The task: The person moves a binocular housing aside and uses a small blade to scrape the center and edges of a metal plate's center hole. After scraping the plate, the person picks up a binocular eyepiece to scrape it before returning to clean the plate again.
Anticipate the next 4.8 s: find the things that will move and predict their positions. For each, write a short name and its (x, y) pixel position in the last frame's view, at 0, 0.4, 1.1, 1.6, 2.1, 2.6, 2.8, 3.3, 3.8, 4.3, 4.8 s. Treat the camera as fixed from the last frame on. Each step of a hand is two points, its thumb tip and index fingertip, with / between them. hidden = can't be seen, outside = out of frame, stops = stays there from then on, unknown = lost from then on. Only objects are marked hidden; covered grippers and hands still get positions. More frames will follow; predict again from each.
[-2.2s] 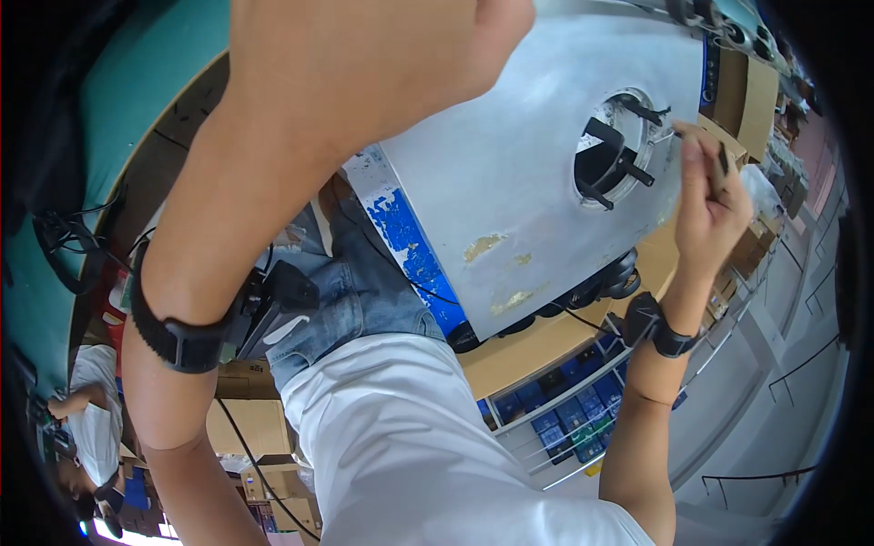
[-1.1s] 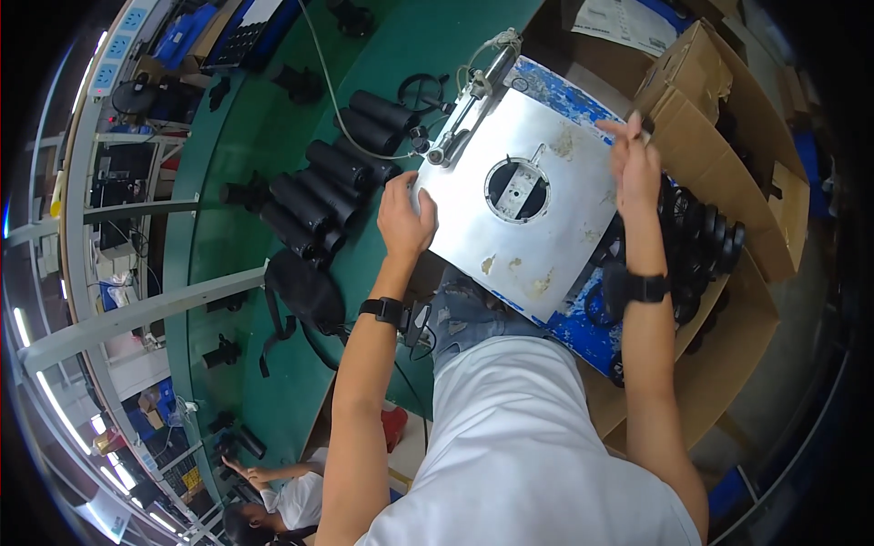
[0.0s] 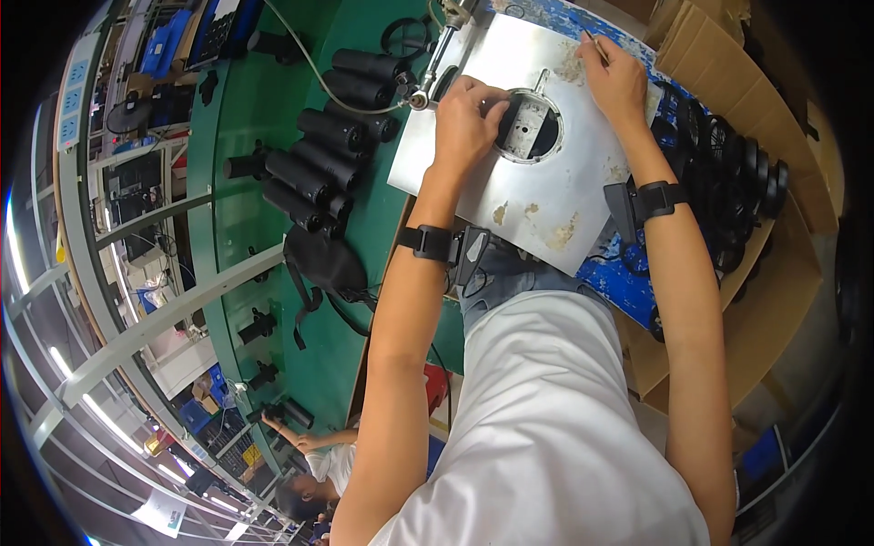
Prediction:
small blade with tape-wrapped handle: (598, 49) (601, 50) (603, 48) (537, 90) (537, 88) (538, 88) (531, 81) (532, 80) (523, 79) (539, 81) (541, 79)
left hand: (504, 105)/(503, 95) (505, 104)/(502, 96) (531, 78)/(529, 72) (476, 140)/(474, 129) (481, 137)/(478, 127) (485, 136)/(480, 123) (483, 136)/(479, 123) (483, 137)/(481, 125) (490, 139)/(482, 121) stops
right hand: (581, 40)/(584, 51) (584, 39)/(585, 51) (591, 41)/(597, 54) (525, 98)/(519, 83) (526, 95)/(525, 87) (527, 91)/(520, 82) (524, 90)/(506, 83) (527, 91)/(511, 85) (520, 84)/(517, 81) (533, 91)/(524, 84) (536, 87)/(528, 80)

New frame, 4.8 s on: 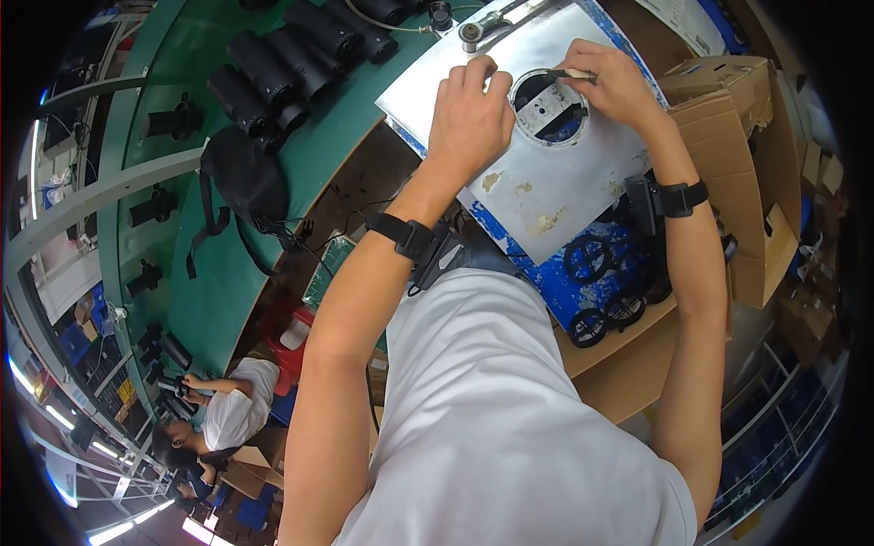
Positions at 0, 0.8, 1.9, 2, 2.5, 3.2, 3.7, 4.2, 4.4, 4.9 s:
small blade with tape-wrapped handle: (576, 74) (626, 69) (625, 66) stops
left hand: (503, 104)/(505, 84) (541, 79)/(557, 69) (513, 66)/(540, 68) (514, 66)/(540, 68) (533, 67)/(541, 69) (545, 65)/(549, 61) (562, 62)/(559, 53) (565, 71)/(558, 60) (572, 79)/(563, 68) (564, 79)/(556, 73)
right hand: (567, 78)/(563, 67) (601, 57)/(601, 49) (599, 58)/(599, 51) (599, 58)/(599, 51) (598, 57)/(599, 51) (595, 56)/(597, 49) (596, 50)/(598, 44) (599, 53)/(600, 49) stops

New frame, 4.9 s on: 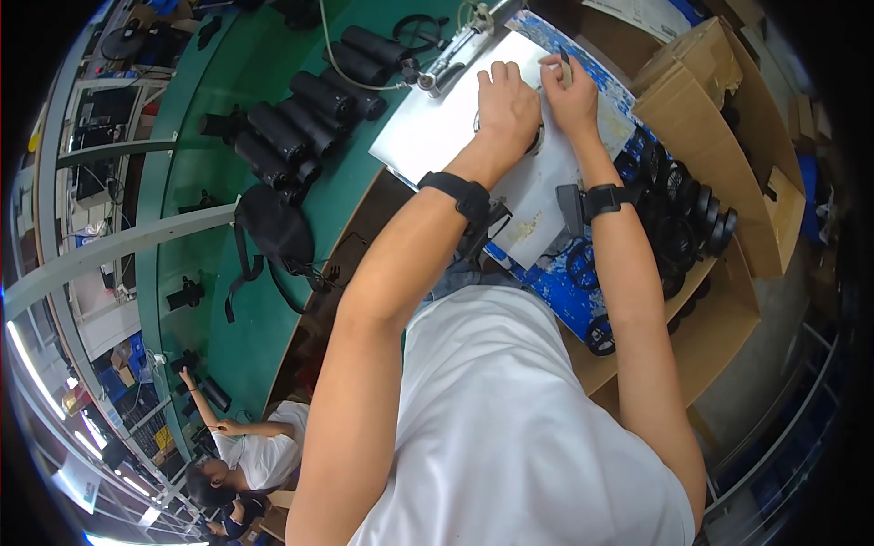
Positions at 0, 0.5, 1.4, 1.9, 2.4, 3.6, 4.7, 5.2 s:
small blade with tape-wrapped handle: (565, 70) (559, 73) (528, 112) (509, 110) (512, 112) (512, 119) (518, 115) (543, 95)
left hand: (520, 102)/(513, 99) (489, 139)/(497, 110) (449, 138)/(443, 147) (451, 139)/(443, 151) (455, 138)/(446, 149) (462, 136)/(450, 148) (472, 110)/(471, 111) (469, 99)/(464, 101)
right hand: (542, 68)/(545, 64) (552, 73)/(549, 66) (525, 111)/(532, 114) (515, 121)/(524, 127) (514, 124)/(521, 132) (513, 128)/(522, 136) (529, 116)/(521, 106) (551, 101)/(542, 96)

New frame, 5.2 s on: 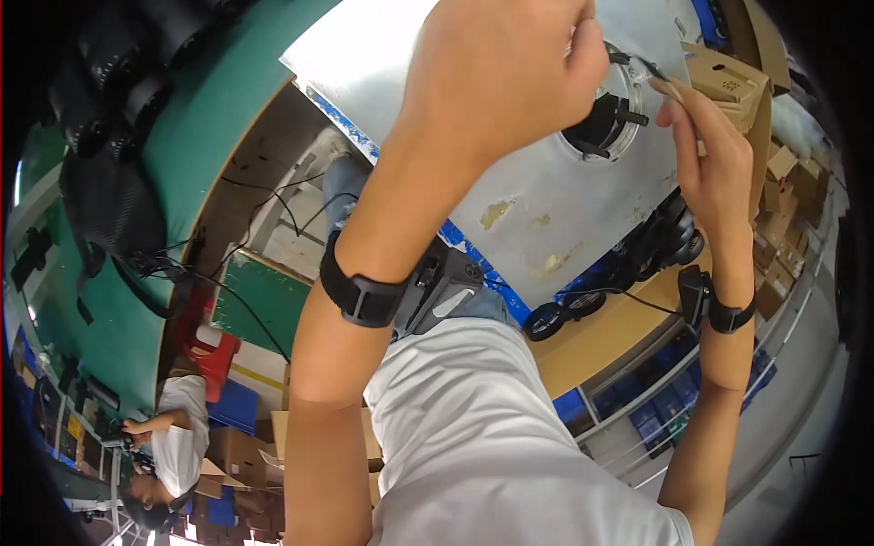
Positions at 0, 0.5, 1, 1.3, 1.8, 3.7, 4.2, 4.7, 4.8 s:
small blade with tape-wrapped handle: (665, 87) (679, 78) (667, 86) (669, 84) (673, 90) (663, 96) (690, 90) (655, 74) (646, 56)
left hand: (591, 32)/(577, 27) (519, 43)/(521, 28) (498, 69)/(507, 46) (499, 71)/(509, 44) (505, 70)/(511, 42) (532, 98)/(527, 51) (533, 90)/(529, 44) (527, 68)/(529, 57) (532, 61)/(528, 57)
right hand: (674, 107)/(662, 87) (685, 77)/(682, 65) (663, 85)/(675, 58) (662, 85)/(674, 54) (667, 87)/(674, 60) (697, 105)/(674, 73) (702, 95)/(693, 76) (633, 67)/(660, 87) (619, 55)/(652, 82)

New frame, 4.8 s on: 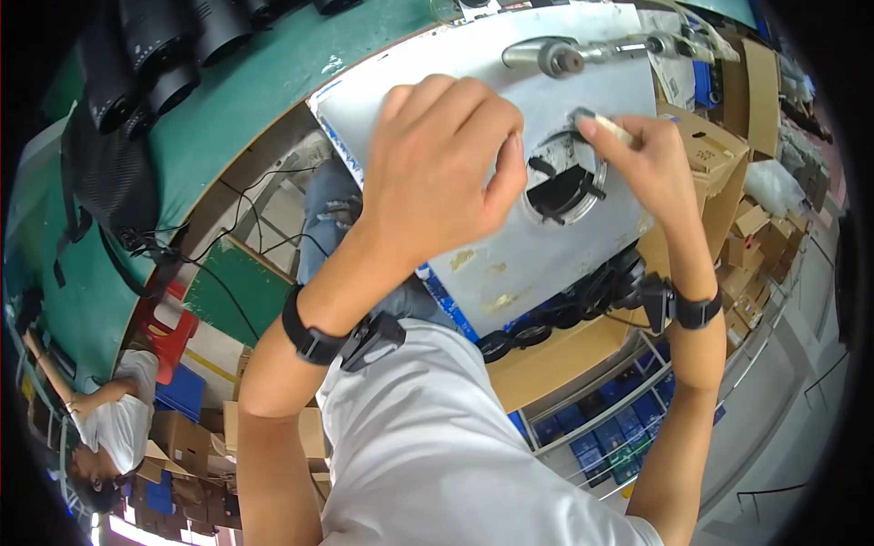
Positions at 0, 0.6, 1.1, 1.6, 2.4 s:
small blade with tape-wrapped handle: (609, 128) (602, 96) (455, 162) (473, 92) (458, 129)
left hand: (504, 139)/(501, 137) (497, 135)/(495, 134) (470, 188)/(452, 215) (463, 102)/(406, 120) (417, 18)/(395, 32)
right hand: (582, 129)/(608, 151) (592, 111)/(600, 130) (549, 204)/(526, 187) (570, 107)/(586, 137) (586, 120)/(592, 145)

